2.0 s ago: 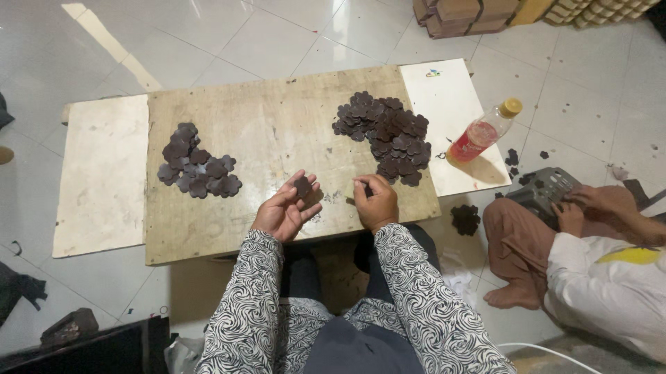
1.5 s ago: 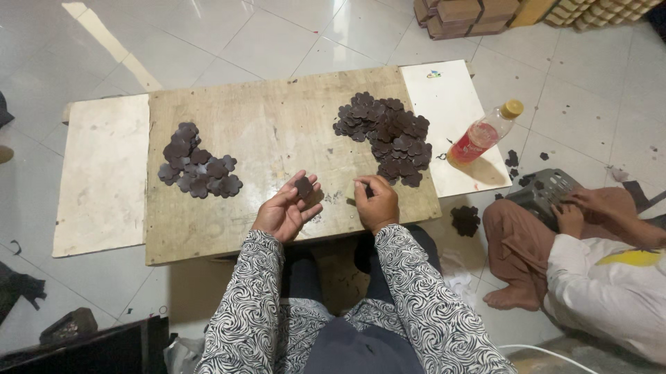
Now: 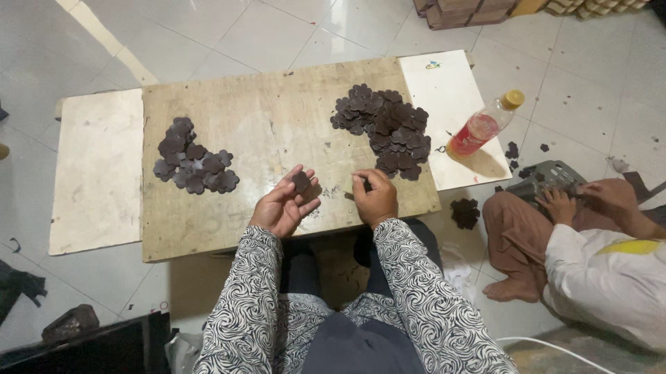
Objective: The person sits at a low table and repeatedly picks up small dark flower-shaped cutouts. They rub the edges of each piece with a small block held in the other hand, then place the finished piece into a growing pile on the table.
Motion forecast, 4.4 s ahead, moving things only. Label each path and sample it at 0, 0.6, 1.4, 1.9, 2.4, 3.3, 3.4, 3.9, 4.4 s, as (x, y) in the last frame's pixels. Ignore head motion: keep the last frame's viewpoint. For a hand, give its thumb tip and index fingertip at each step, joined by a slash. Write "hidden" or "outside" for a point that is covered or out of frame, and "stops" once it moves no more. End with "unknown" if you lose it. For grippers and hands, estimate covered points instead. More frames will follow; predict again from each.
dark flower-shaped cutout: (301, 182) (301, 183) (330, 182) (343, 203) (348, 199) (336, 183) (335, 188) (335, 188) (338, 192)
small pale yellow sponge block: (349, 187) (349, 186) (349, 178) (342, 189) (353, 179) (331, 199) (346, 187) (345, 193) (349, 195)
left hand: (293, 180)/(302, 163) (293, 181)/(302, 163) (319, 185)/(328, 172) (341, 203)/(351, 179) (339, 205)/(346, 178) (324, 194)/(330, 170) (329, 196)/(335, 171) (330, 201)/(334, 177) (332, 203)/(337, 180)
right hand: (354, 175)/(354, 171) (354, 173)/(353, 169) (360, 172)/(357, 167) (354, 196)/(353, 182) (361, 185)/(359, 174) (347, 198)/(345, 189) (352, 193)/(351, 185) (350, 199)/(348, 191) (353, 198)/(352, 190)

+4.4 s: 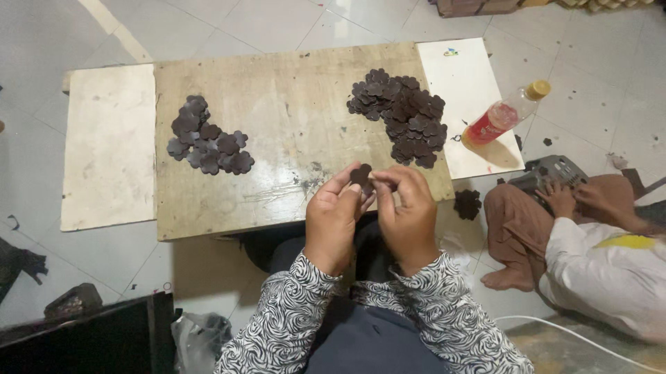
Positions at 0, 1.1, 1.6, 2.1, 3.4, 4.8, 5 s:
dark flower-shaped cutout: (361, 177) (363, 196) (357, 179) (365, 192) (371, 190) (356, 187) (357, 180)
small pale yellow sponge block: (376, 179) (392, 173) (374, 184) (367, 174) (401, 170) (381, 183) (362, 188)
left hand: (355, 187)/(359, 164) (355, 192)/(363, 182) (355, 185)/(358, 165) (361, 194)/(367, 176) (364, 197)/(371, 172) (362, 195)/(362, 183) (355, 192)/(363, 178)
right hand: (379, 182)/(379, 175) (404, 173)/(404, 155) (380, 184)/(382, 171) (382, 181)/(376, 169) (405, 172)/(410, 162) (387, 180)/(392, 173) (365, 199)/(370, 185)

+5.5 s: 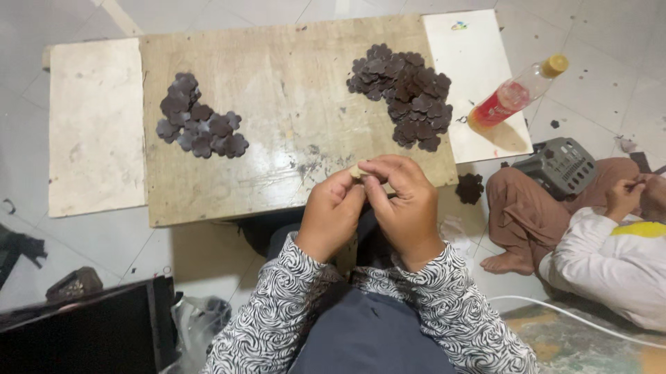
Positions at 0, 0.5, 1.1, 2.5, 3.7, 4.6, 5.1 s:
small pale yellow sponge block: (359, 171) (363, 172) (376, 165) hidden (352, 170) (370, 164) (353, 170)
left hand: (366, 183)/(379, 168) (351, 177)/(371, 167) (334, 170)/(357, 158) (363, 193)/(378, 171) (337, 168)/(361, 166) (346, 175)/(361, 163) (353, 173)/(363, 163)
right hand: (370, 175)/(368, 163) (374, 178)/(371, 164) (386, 169)/(388, 159) (372, 184)/(364, 171) (364, 182)/(361, 171) (376, 167)/(374, 159) (365, 178)/(361, 168)

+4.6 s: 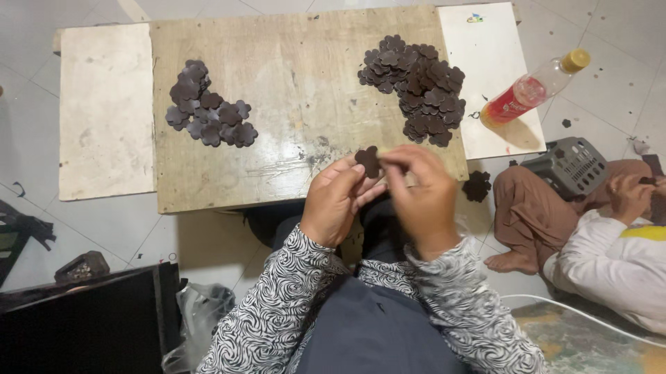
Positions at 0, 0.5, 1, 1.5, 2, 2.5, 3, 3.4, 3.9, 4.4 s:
dark flower-shaped cutout: (367, 161) (371, 153) (226, 115) (215, 123) stops
small pale yellow sponge block: (383, 156) (366, 161) (376, 178) (416, 163) (432, 145) (434, 142) (426, 142) (358, 152) (363, 145) (363, 145)
dark flower-shaped cutout: hidden hidden hidden hidden (415, 134) (412, 132) (349, 151) stops
left hand: (357, 167)/(372, 156) (363, 166)/(373, 156) (235, 124)/(213, 115) (320, 165)/(282, 139) (404, 132)/(394, 122) (407, 125)/(402, 122) (345, 160)/(332, 142) (353, 164)/(343, 135) (353, 162)/(342, 133) (353, 163)/(337, 133)
right hand: (388, 160)/(387, 152) (376, 171)/(373, 160) (382, 175)/(381, 167) (423, 159)/(422, 153) (441, 138)/(436, 133) (443, 133)/(442, 125) (437, 133)/(436, 126) (366, 136)/(370, 128) (478, 116)/(534, 118) (357, 155)/(361, 133)

